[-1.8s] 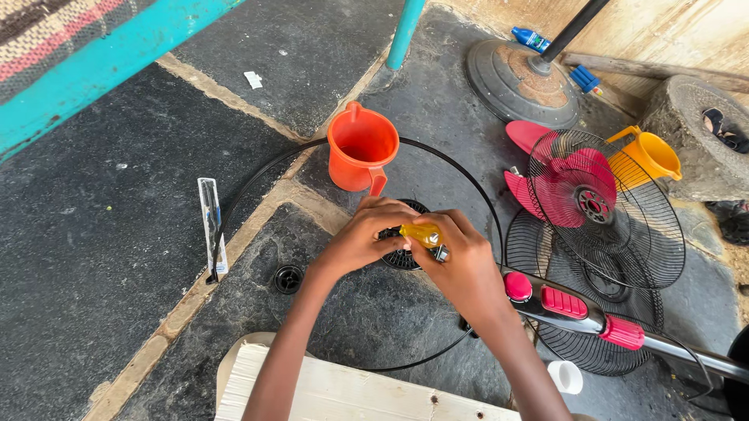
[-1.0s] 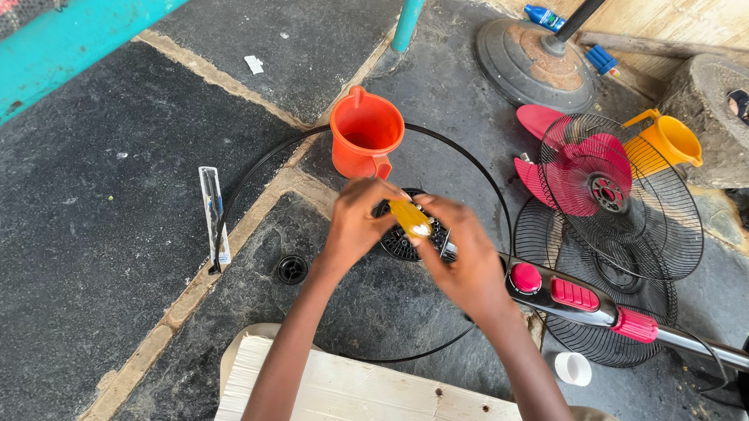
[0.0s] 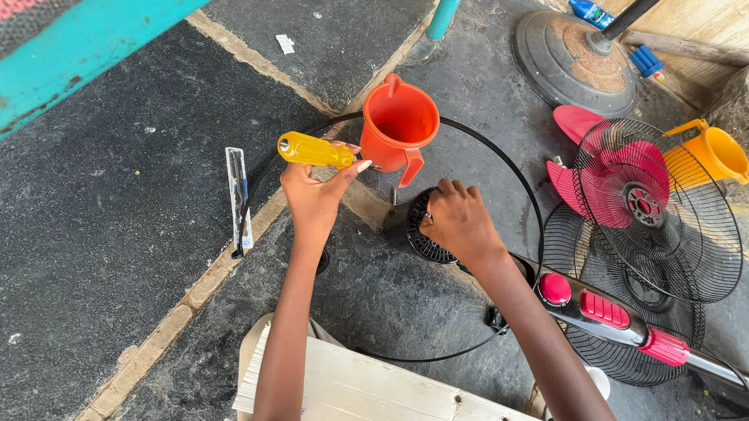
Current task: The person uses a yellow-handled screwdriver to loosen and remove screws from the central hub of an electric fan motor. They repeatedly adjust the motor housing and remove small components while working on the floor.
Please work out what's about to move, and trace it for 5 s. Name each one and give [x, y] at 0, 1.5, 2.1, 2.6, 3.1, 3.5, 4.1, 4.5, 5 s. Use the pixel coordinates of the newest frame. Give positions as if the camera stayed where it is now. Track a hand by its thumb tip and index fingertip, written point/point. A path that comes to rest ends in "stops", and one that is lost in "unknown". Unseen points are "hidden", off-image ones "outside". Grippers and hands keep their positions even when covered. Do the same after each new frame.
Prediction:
yellow-handled screwdriver: [321, 152] [317, 157] [437, 248] [501, 255] [533, 271] [531, 278] [534, 283] stops
left hand: [363, 164]/[343, 147] [360, 162]/[343, 149] [479, 271]/[469, 248] [499, 274]/[519, 228] [511, 286]/[533, 243] [511, 288]/[527, 254] [505, 286]/[522, 258] [504, 288]/[518, 263] [500, 290]/[517, 265]
right hand: [431, 220]/[439, 213] [359, 293]/[369, 285] [458, 292]/[455, 286] [531, 303]/[564, 255] [540, 292]/[566, 267] [533, 292]/[562, 268] [542, 299]/[573, 281] stops

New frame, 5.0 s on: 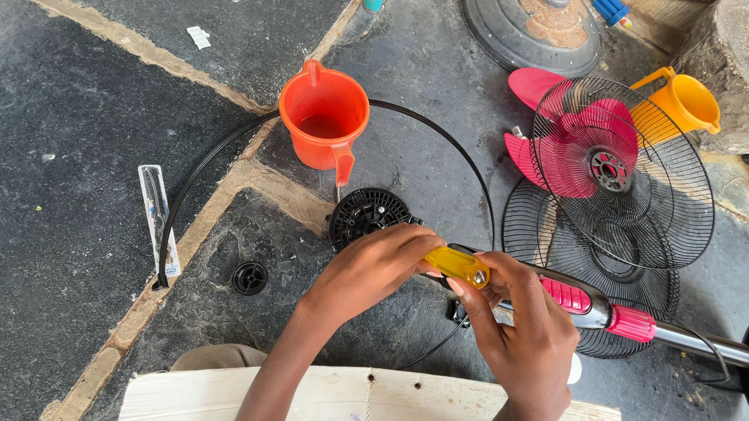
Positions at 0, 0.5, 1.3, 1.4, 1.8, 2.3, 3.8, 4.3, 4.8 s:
right hand: [459, 280]/[488, 258] [456, 279]/[486, 254] [455, 280]/[486, 256] [455, 280]/[486, 256] [455, 280]/[486, 256] [455, 279]/[487, 257] [456, 276]/[489, 254] [455, 272]/[485, 248] [463, 275]/[472, 237]

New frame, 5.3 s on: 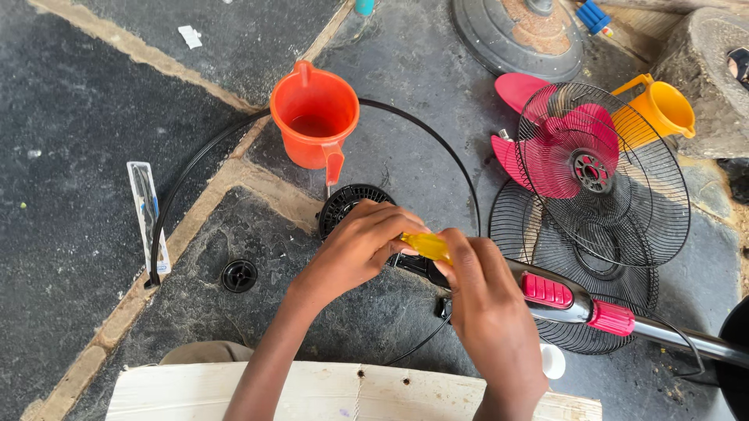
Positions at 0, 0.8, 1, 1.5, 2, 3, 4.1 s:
yellow-handled screwdriver: [426, 244] [437, 238] [425, 240] [419, 241] [424, 238] [420, 229] [425, 240]
left hand: [408, 246]/[422, 231] [407, 249]/[426, 230] [408, 250]/[423, 228] [411, 251]/[417, 230] [412, 254]/[413, 227] [413, 249]/[413, 221] [414, 249]/[416, 193]
right hand: [447, 269]/[443, 233] [422, 226]/[449, 225] [425, 230]/[447, 230] [417, 240]/[434, 232] [413, 242]/[461, 222] [424, 248]/[441, 202] [410, 253]/[450, 199]

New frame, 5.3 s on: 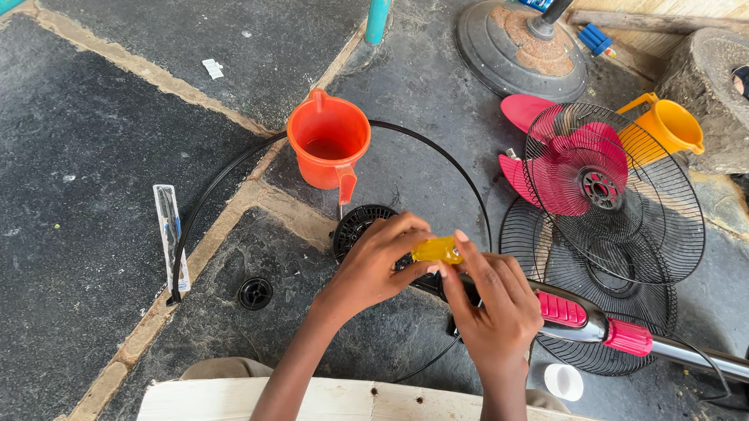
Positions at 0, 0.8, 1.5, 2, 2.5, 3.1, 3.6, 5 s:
yellow-handled screwdriver: [434, 250] [437, 262] [439, 258] [452, 261] [439, 251] [449, 249] [464, 251] [468, 248]
left hand: [434, 269]/[429, 241] [433, 280]/[429, 248] [426, 276]/[435, 245] [429, 273]/[440, 244] [422, 266]/[431, 239] [421, 264]/[427, 238] [305, 230]/[357, 178] [300, 222]/[351, 198]
right hand: [438, 264]/[467, 231] [441, 276]/[467, 240] [450, 261]/[448, 243] [446, 259]/[492, 217] [442, 264]/[457, 222] [452, 246]/[478, 213] [494, 233]/[511, 222] [493, 239]/[520, 233]

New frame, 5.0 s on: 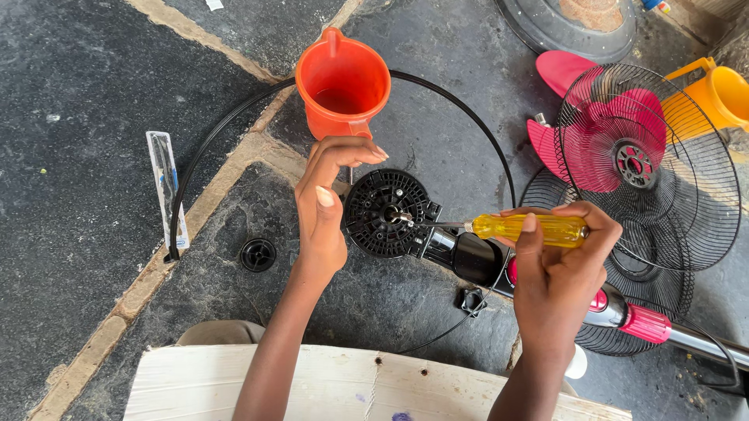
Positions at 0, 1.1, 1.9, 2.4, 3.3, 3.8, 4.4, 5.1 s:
yellow-handled screwdriver: [501, 227] [488, 228] [471, 232] [472, 223] [468, 226] [476, 212] [530, 219] [536, 209]
left hand: [320, 189]/[376, 161] [424, 205]/[426, 193] [446, 248]/[465, 214] [440, 241]/[459, 207] [440, 234]/[442, 213] [431, 225]/[441, 216] [420, 216]/[418, 189] [397, 222]/[403, 219]
right hand: [532, 219]/[565, 215] [498, 226]/[533, 216] [483, 243]/[520, 218] [472, 229]/[523, 179] [454, 234]/[526, 176] [474, 218]/[517, 180] [572, 197]/[582, 190] [565, 193]/[581, 197]

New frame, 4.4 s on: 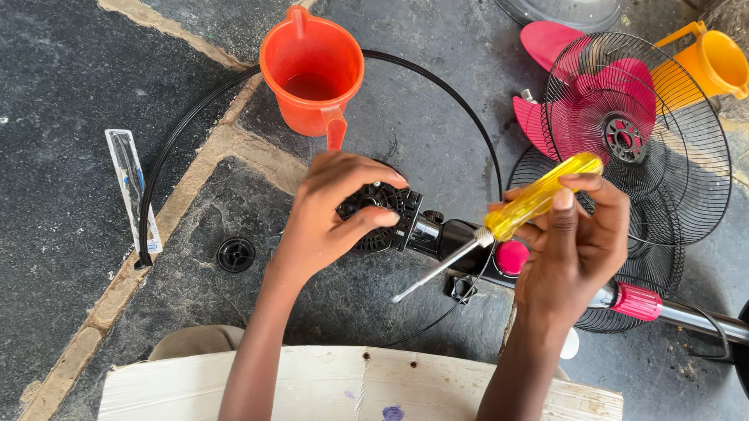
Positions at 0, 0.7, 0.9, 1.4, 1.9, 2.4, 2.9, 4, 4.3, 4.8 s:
yellow-handled screwdriver: [515, 213] [522, 200] [521, 203] [499, 202] [491, 204] [498, 206] [507, 216] [496, 222] [506, 220] [452, 211]
left hand: [399, 214]/[395, 185] [378, 218]/[384, 214] [380, 214]/[383, 207] [380, 224]/[387, 220] [377, 224]/[385, 218] [386, 228]/[386, 230] [306, 231]/[294, 242] [263, 223]/[267, 227] [259, 201]/[262, 200] [343, 194]/[343, 176]
right hand: [560, 189]/[570, 182] [552, 184]/[569, 188] [552, 184]/[569, 188] [526, 181]/[544, 179] [518, 184]/[535, 180] [525, 186]/[541, 185] [532, 198]/[548, 202] [505, 212]/[564, 192] [516, 217]/[600, 205] [460, 223]/[509, 202]

